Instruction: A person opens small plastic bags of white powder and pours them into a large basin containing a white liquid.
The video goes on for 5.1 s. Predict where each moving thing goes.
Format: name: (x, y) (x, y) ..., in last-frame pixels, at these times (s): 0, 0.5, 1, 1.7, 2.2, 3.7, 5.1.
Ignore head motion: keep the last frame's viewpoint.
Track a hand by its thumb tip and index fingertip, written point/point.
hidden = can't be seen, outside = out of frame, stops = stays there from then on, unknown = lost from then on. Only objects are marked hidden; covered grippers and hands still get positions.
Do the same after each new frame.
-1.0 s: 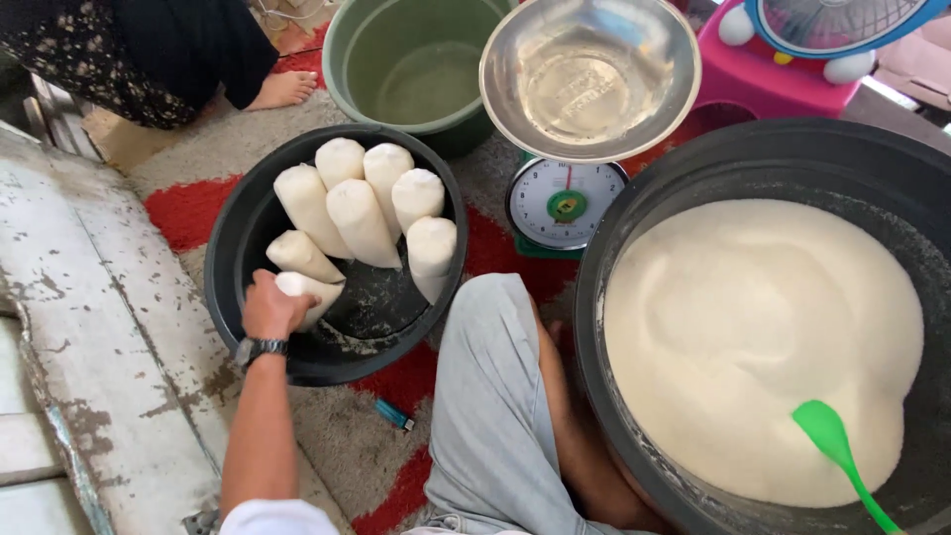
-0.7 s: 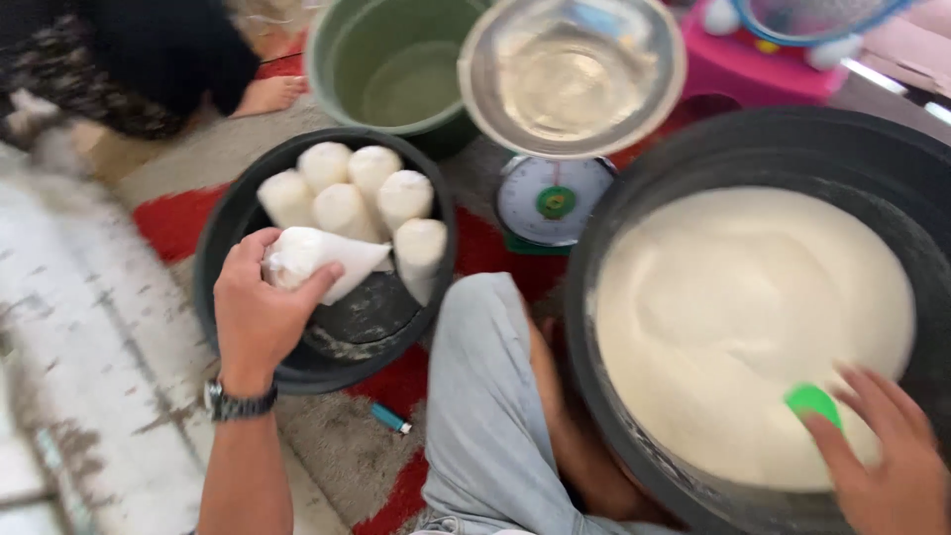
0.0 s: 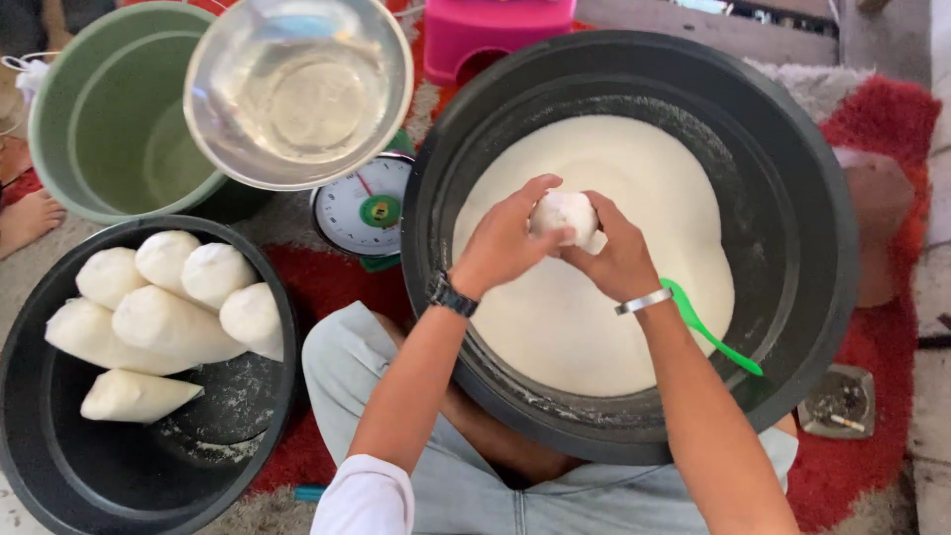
small plastic bag of white powder: (566, 218) (574, 221) (576, 221) (563, 229) (567, 228) (573, 225) (571, 242)
left hand: (568, 235)/(557, 174) (555, 206)/(569, 205) (564, 216)/(578, 211) (563, 205)/(571, 197) (568, 222)/(568, 216) (568, 215)/(564, 217) (564, 235)/(561, 226)
right hand: (553, 251)/(582, 196) (556, 253)/(581, 197) (555, 254)/(578, 197) (571, 221)/(568, 205) (580, 215)/(583, 212) (592, 210)/(588, 208) (599, 225)/(595, 215)

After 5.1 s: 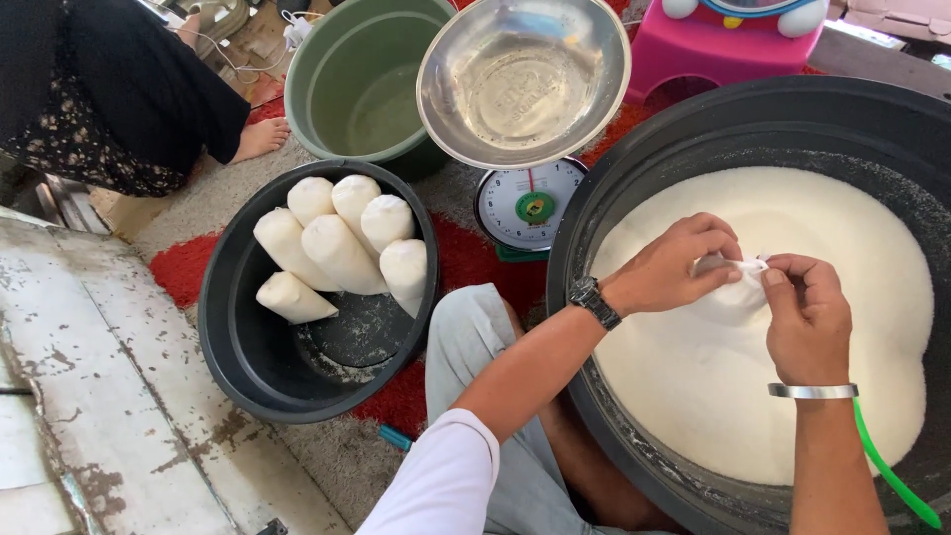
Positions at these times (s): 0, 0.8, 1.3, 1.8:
right hand: (773, 278)/(772, 266) (751, 287)/(759, 257) (759, 280)/(772, 255) (774, 273)/(785, 267)

